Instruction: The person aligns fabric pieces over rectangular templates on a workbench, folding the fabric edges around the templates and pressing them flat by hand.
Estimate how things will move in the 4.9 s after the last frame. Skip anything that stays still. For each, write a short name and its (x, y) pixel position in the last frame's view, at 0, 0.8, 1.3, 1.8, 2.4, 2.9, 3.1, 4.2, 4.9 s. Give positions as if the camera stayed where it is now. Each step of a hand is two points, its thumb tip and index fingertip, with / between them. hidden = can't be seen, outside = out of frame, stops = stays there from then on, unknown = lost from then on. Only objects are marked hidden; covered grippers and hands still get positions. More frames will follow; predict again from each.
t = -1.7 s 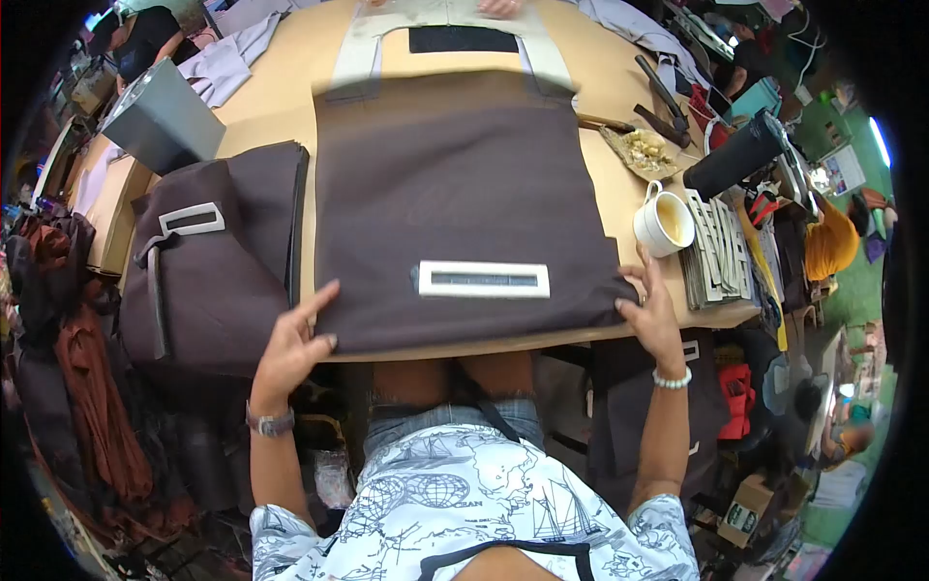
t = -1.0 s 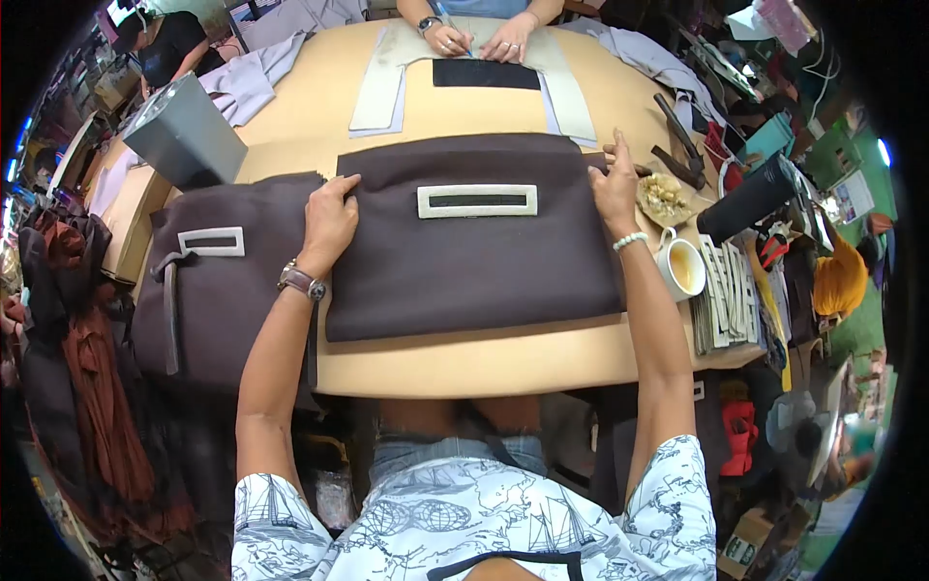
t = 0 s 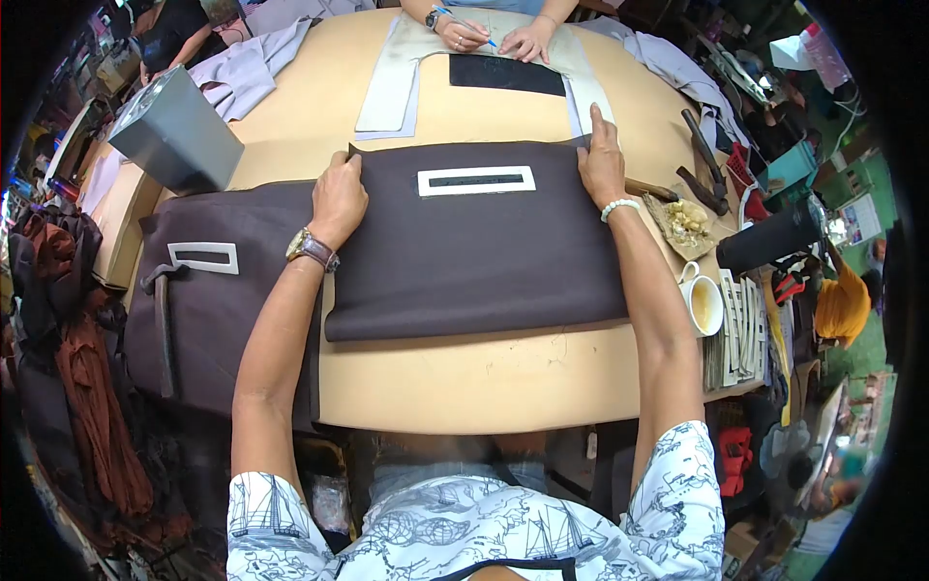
dark brown fabric panel with white rectangular frame: (473, 240) (494, 257) (492, 267) (493, 267) (496, 257) (499, 254) (494, 256) (456, 261) (460, 272)
left hand: (353, 178)/(355, 162) (408, 390)/(390, 342) (365, 362)/(362, 342) (365, 363)/(360, 342) (364, 363)/(359, 342) (364, 362)/(360, 341) (364, 363)/(359, 343) (408, 351)/(410, 326) (400, 382)/(414, 359)
right hand: (584, 147)/(597, 104) (537, 364)/(571, 318) (624, 351)/(661, 322) (632, 342)/(649, 316) (722, 207)/(734, 193) (712, 225)/(723, 200) (718, 217)/(722, 205) (462, 158)/(428, 120) (597, 238)/(643, 213)

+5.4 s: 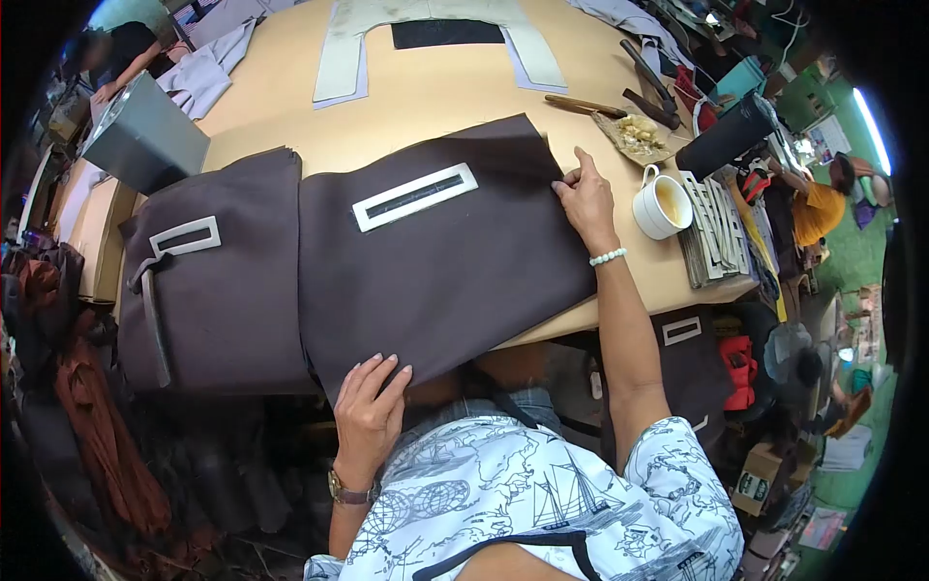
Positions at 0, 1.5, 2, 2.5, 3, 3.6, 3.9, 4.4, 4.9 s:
dark brown fabric panel with white rectangular frame: (443, 254) (515, 284) (569, 290) (671, 456) (679, 418) (673, 402) stops
dark brown fabric panel with white rectangular frame: (215, 276) (215, 276) (215, 276) (215, 276) (215, 276) (215, 276) (215, 276) (215, 276) (207, 294)
left hand: (396, 392)/(404, 370) (387, 295)/(359, 286) (408, 295)/(395, 242) (626, 466)/(652, 465) (630, 415)/(659, 390) (629, 408)/(648, 374) (613, 389)/(624, 360) (311, 270)/(290, 254) (264, 286)/(261, 279)
right hand: (558, 184)/(577, 151) (622, 257)/(669, 239) (659, 260)/(694, 233) (723, 495)/(741, 478) (738, 385)/(758, 371) (721, 360)/(743, 349) (737, 338)/(759, 345) (565, 262)/(587, 222) (283, 261)/(306, 190)

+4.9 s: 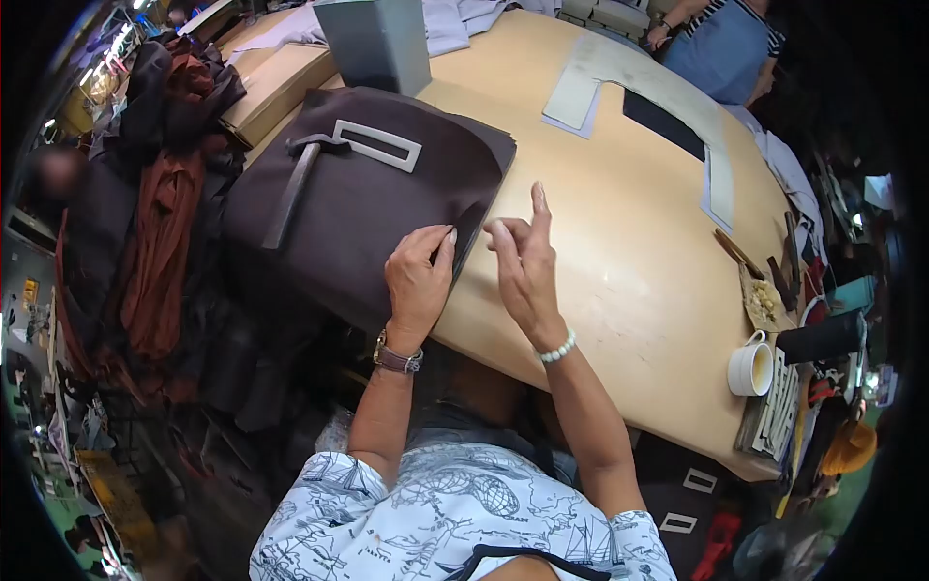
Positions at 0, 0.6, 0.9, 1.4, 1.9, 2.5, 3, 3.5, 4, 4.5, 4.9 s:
dark brown fabric panel with white rectangular frame: (363, 203) (374, 206) (461, 251) (592, 362) (608, 357) (610, 353) (604, 347) (615, 348) stops
metal hammer: (295, 186) (296, 166) (302, 163) (299, 189) stops
left hand: (451, 236)/(449, 229) (302, 179)/(299, 149) (300, 176)/(295, 153) (558, 331)/(565, 282) (563, 372)/(570, 321) stops
right hand: (490, 230)/(538, 189) (479, 198)/(531, 168) (602, 276)/(643, 263) (704, 395)/(744, 376) (745, 363)/(760, 373) (757, 410)/(757, 390) (675, 400)/(675, 363) (674, 391)/(675, 352) (672, 385)/(684, 358) (669, 383)/(678, 344) (638, 366)/(646, 327)

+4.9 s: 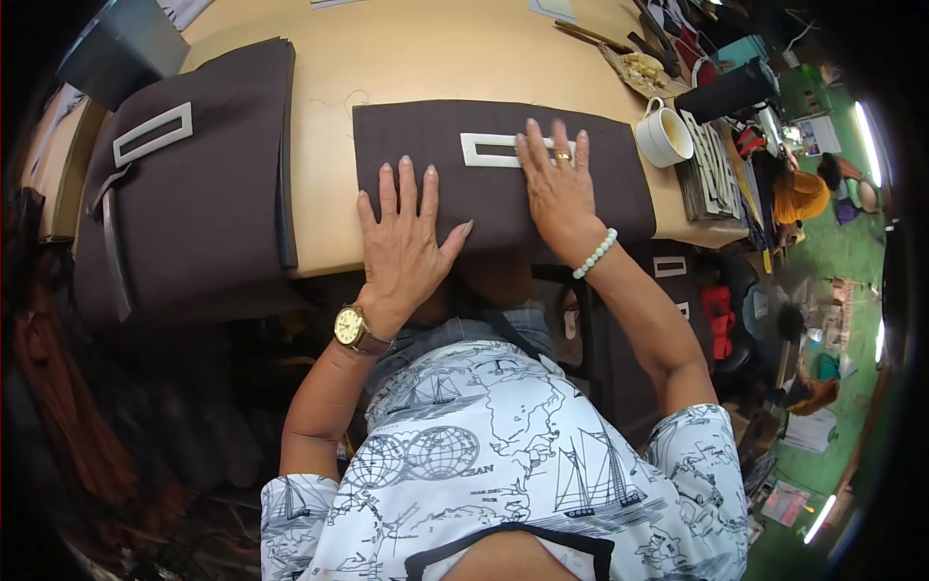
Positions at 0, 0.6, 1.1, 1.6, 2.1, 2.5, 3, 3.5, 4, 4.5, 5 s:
dark brown fabric panel with white rectangular frame: (501, 182) (504, 179) (548, 135) (454, 67) outside (551, 90) (506, 83) (468, 82) (520, 45) (535, 57) (563, 88)
left hand: (462, 226)/(430, 170) (459, 224)/(431, 168) (396, 197)/(385, 199) outside outside (374, 244)/(360, 191) (341, 68)/(342, 38) (328, 41)/(328, 23) (481, 198)/(472, 140) (360, 208)/(323, 181) (382, 231)/(352, 183)
right hand: (538, 179)/(524, 135) (490, 200)/(452, 154) (637, 194)/(657, 167) outside (677, 4)/outside (642, 211)/(661, 174) (616, 58)/(639, 28) (563, 13)/outside (464, 189)/(475, 130) (628, 163)/(658, 144) (640, 186)/(672, 155)

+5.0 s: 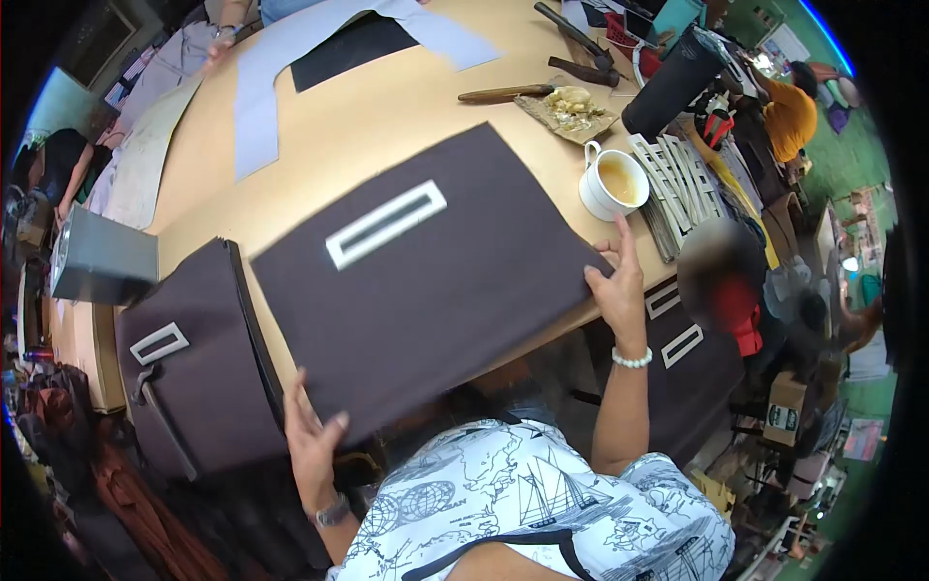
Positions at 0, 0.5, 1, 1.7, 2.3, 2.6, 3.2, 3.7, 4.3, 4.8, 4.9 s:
dark brown fabric panel with white rectangular frame: (421, 283) (468, 304) (723, 358) (684, 401) (697, 411) stops
dark brown fabric panel with white rectangular frame: (196, 363) (196, 363) (196, 363) (196, 363) (196, 363) (196, 363) (196, 363) (193, 385) (231, 371) (419, 330) (438, 326)
left hand: (345, 414)/(313, 378) (316, 353)/(296, 313) (576, 384)/(585, 347) (639, 414)/(648, 399) (618, 424)/(625, 408) (607, 368)/(612, 339) (237, 353)/(211, 346) (190, 380)/(190, 375) (159, 417)/(143, 410) (342, 350)/(305, 314) (378, 366)/(337, 330)
right hand: (588, 268)/(617, 216) (570, 273)/(650, 244) (752, 361)/(781, 368) (709, 429)/(719, 443) (737, 391)/(759, 403) (688, 291)/(730, 277) (245, 310)/(221, 259) (202, 342)/(196, 271) (261, 302)/(275, 247) (550, 266)/(576, 215) (565, 244)/(590, 195)

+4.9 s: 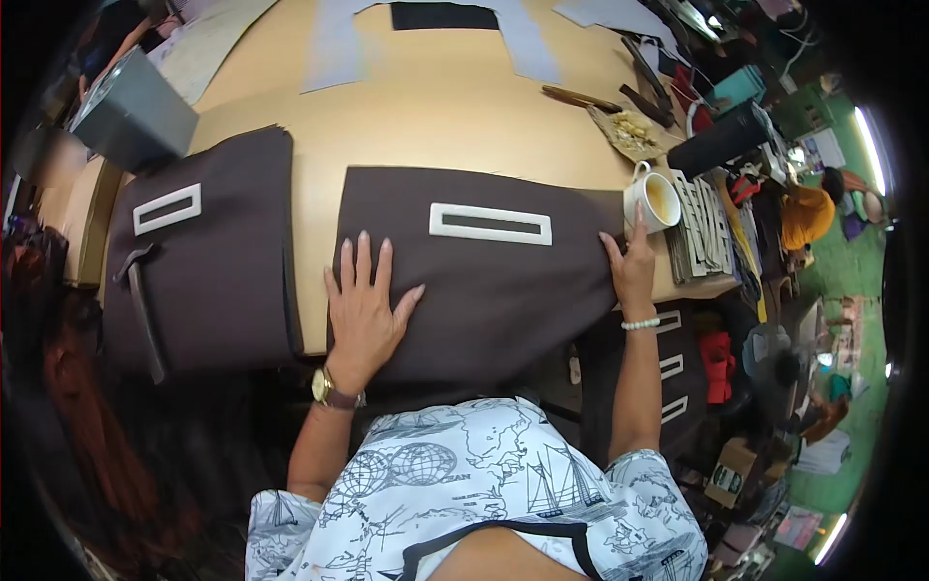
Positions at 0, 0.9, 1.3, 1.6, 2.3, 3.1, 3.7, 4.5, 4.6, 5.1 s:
dark brown fabric panel with white rectangular frame: (472, 276) (486, 273) (479, 264) (469, 266) (477, 261) (485, 269) (481, 268) (486, 274) (486, 271) (453, 217)
left hand: (414, 292)/(384, 245) (423, 279)/(413, 239) stops
right hand: (605, 236)/(639, 201) (663, 203)/(677, 198) (651, 246)/(636, 219) (574, 284)/(557, 243) (570, 284)/(548, 247) (566, 274)/(562, 233) (509, 280)/(507, 234) (617, 287)/(647, 268) (626, 296)/(657, 280) (575, 99)/(588, 83)

